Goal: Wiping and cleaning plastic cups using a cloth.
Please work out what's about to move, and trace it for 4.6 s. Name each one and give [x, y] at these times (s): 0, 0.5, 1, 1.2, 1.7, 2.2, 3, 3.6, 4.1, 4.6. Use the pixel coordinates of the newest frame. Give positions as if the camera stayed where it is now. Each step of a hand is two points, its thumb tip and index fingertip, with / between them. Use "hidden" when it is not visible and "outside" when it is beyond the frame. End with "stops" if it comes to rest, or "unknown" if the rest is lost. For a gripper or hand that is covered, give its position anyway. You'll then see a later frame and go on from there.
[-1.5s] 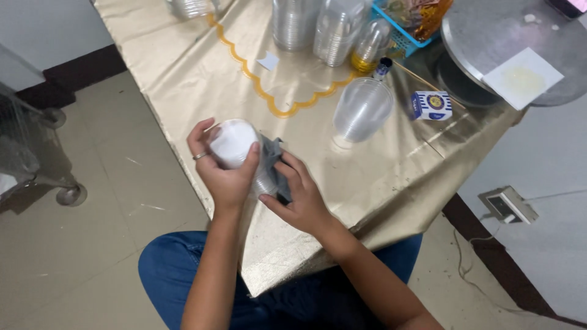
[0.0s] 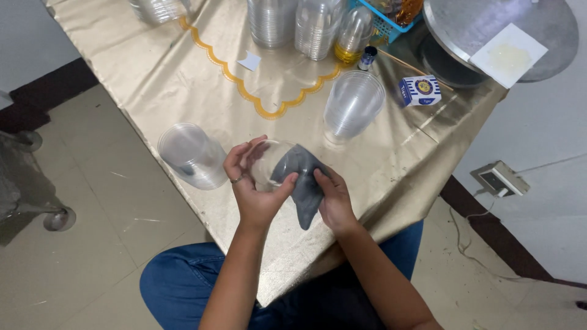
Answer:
gray cloth: [301, 181] [304, 193] [308, 201] [306, 195] [303, 189] [315, 168] [288, 170] [297, 173] [290, 172] [289, 171]
clear plastic cup: [272, 165] [291, 176] [295, 178] [293, 177] [288, 171] [281, 164] [292, 168] [297, 169] [294, 168] [293, 167]
left hand: [296, 175]/[247, 144] [299, 185]/[277, 151] [304, 185]/[285, 155] [307, 185]/[286, 154] [291, 173]/[269, 148] [283, 170]/[257, 146] [303, 181]/[273, 149] [314, 188]/[280, 148] [307, 187]/[275, 149] [303, 178]/[271, 148]
right hand: [320, 172]/[308, 165] [352, 167]/[298, 172] [357, 177]/[305, 173] [351, 169]/[303, 167] [343, 178]/[309, 167] [335, 166]/[337, 158] [329, 192]/[294, 175] [367, 165]/[303, 161] [348, 174]/[302, 172] [350, 168]/[297, 171]

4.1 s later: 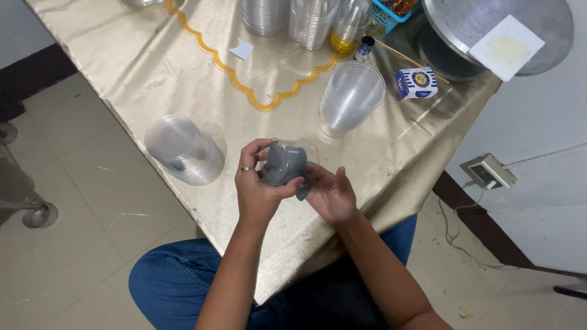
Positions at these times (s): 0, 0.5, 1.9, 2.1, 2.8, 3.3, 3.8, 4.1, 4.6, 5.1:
gray cloth: [285, 166] [284, 165] [304, 160] [304, 160] [306, 160] [310, 156] [291, 158] [288, 160] [293, 167] [306, 165]
clear plastic cup: [290, 161] [288, 160] [305, 155] [305, 155] [306, 155] [311, 153] [294, 159] [292, 161] [292, 163] [305, 158]
left hand: [303, 182]/[270, 141] [299, 172]/[265, 141] [305, 179]/[266, 140] [305, 179]/[267, 141] [306, 179]/[273, 144] [308, 180]/[289, 142] [308, 181]/[282, 135] [306, 181]/[280, 135] [307, 181]/[269, 131] [307, 181]/[263, 132]
right hand: [345, 167]/[297, 165] [347, 161]/[292, 165] [365, 153]/[308, 146] [364, 157]/[308, 145] [358, 163]/[309, 144] [359, 164]/[310, 144] [299, 204]/[301, 158] [300, 210]/[296, 163] [361, 177]/[296, 156] [374, 169]/[307, 147]

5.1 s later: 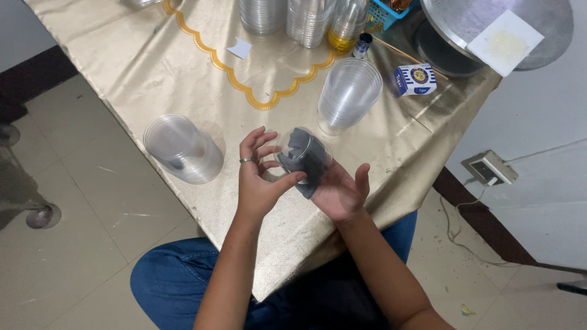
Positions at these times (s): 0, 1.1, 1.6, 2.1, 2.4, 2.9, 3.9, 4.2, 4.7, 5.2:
gray cloth: [305, 161] [285, 170] [289, 171] [298, 166] [299, 164] [301, 163] [294, 171] [295, 171] [300, 167] [305, 163]
clear plastic cup: [304, 155] [287, 164] [290, 163] [295, 159] [296, 157] [299, 155] [295, 163] [296, 163] [299, 157] [303, 152]
left hand: [305, 177]/[262, 129] [301, 175]/[271, 132] [302, 175]/[273, 132] [306, 179]/[277, 133] [304, 178]/[270, 131] [294, 175]/[268, 131] [301, 172]/[283, 139] [302, 172]/[282, 139] [296, 169]/[281, 137] [294, 166]/[273, 134]
right hand: [372, 165]/[306, 144] [328, 195]/[298, 158] [354, 179]/[292, 154] [367, 172]/[296, 148] [369, 169]/[301, 148] [368, 170]/[296, 141] [359, 182]/[296, 153] [363, 180]/[294, 150] [367, 175]/[300, 148] [372, 171]/[305, 142]

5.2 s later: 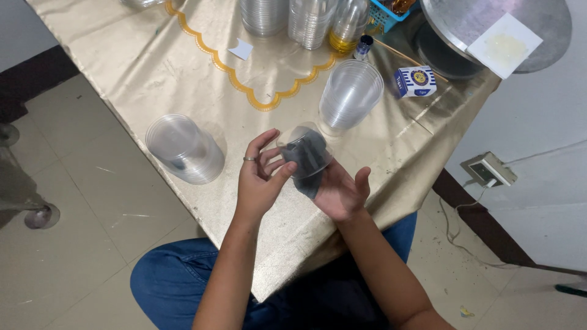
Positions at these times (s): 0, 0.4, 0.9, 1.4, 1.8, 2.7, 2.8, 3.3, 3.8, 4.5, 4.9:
gray cloth: [305, 161] [298, 165] [288, 167] [300, 165] [299, 165] [298, 164] [296, 164] [287, 174] [290, 173] [297, 170] [300, 168]
clear plastic cup: [304, 151] [301, 159] [291, 162] [295, 157] [293, 159] [300, 157] [297, 158] [289, 169] [289, 163] [295, 159] [298, 157]
left hand: [294, 165]/[274, 133] [272, 172]/[277, 140] [293, 167]/[279, 140] [299, 172]/[268, 134] [298, 174]/[267, 134] [285, 173]/[285, 140] [280, 172]/[284, 142] [296, 173]/[281, 150] [293, 166]/[277, 143] [287, 166]/[262, 132] [285, 166]/[262, 130]
right hand: [372, 170]/[306, 141] [358, 174]/[299, 145] [339, 188]/[294, 152] [367, 165]/[298, 146] [368, 165]/[295, 145] [364, 167]/[301, 145] [360, 169]/[300, 145] [342, 190]/[288, 158] [362, 183]/[294, 159] [369, 171]/[299, 152] [373, 167]/[302, 149]

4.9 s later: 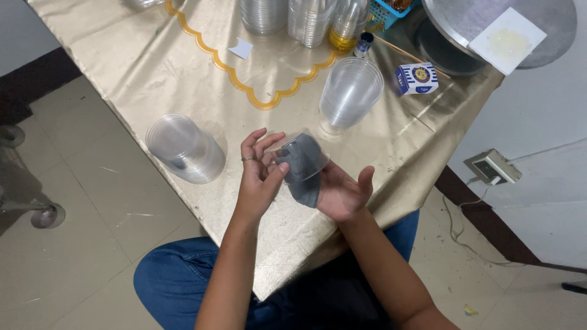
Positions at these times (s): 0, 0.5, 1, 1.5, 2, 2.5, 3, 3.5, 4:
gray cloth: [302, 168] [300, 174] [301, 176] [293, 171] [283, 165] [290, 175] [293, 184] [297, 177] [308, 165]
clear plastic cup: [299, 157] [301, 168] [299, 172] [293, 164] [287, 162] [289, 166] [289, 173] [296, 170] [309, 161]
left hand: [286, 165]/[264, 129] [282, 172]/[279, 155] [302, 179]/[284, 147] [296, 175]/[268, 131] [303, 178]/[272, 134] [290, 179]/[276, 132] [284, 189]/[279, 137] [295, 186]/[275, 134] [265, 180]/[267, 131]
right hand: [375, 166]/[304, 148] [367, 177]/[298, 156] [366, 179]/[295, 158] [361, 170]/[290, 150] [331, 201]/[282, 148] [377, 216]/[295, 161] [351, 205]/[304, 173] [379, 183]/[299, 159] [376, 188]/[306, 145]

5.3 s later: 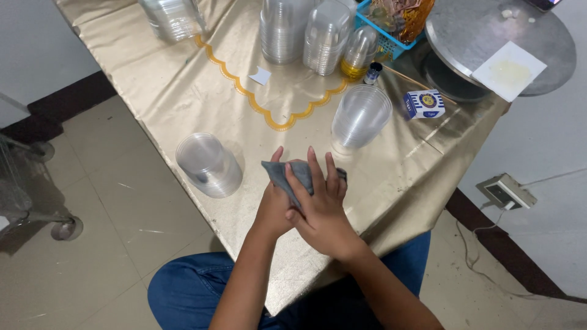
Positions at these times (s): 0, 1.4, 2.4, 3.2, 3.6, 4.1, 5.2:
gray cloth: [293, 178] [312, 197] stops
clear plastic cup: [301, 188] [304, 187] [294, 184] [385, 88] [366, 105] [363, 110] [361, 111]
left hand: [316, 196]/[308, 168] [313, 200]/[293, 157] [311, 206]/[261, 166] [315, 200]/[316, 186] stops
right hand: [284, 210]/[287, 169] [359, 185]/[301, 197] [308, 212]/[327, 170] [372, 118]/[366, 110] [353, 125]/[355, 124] [350, 128]/[356, 130] [350, 130]/[361, 136]

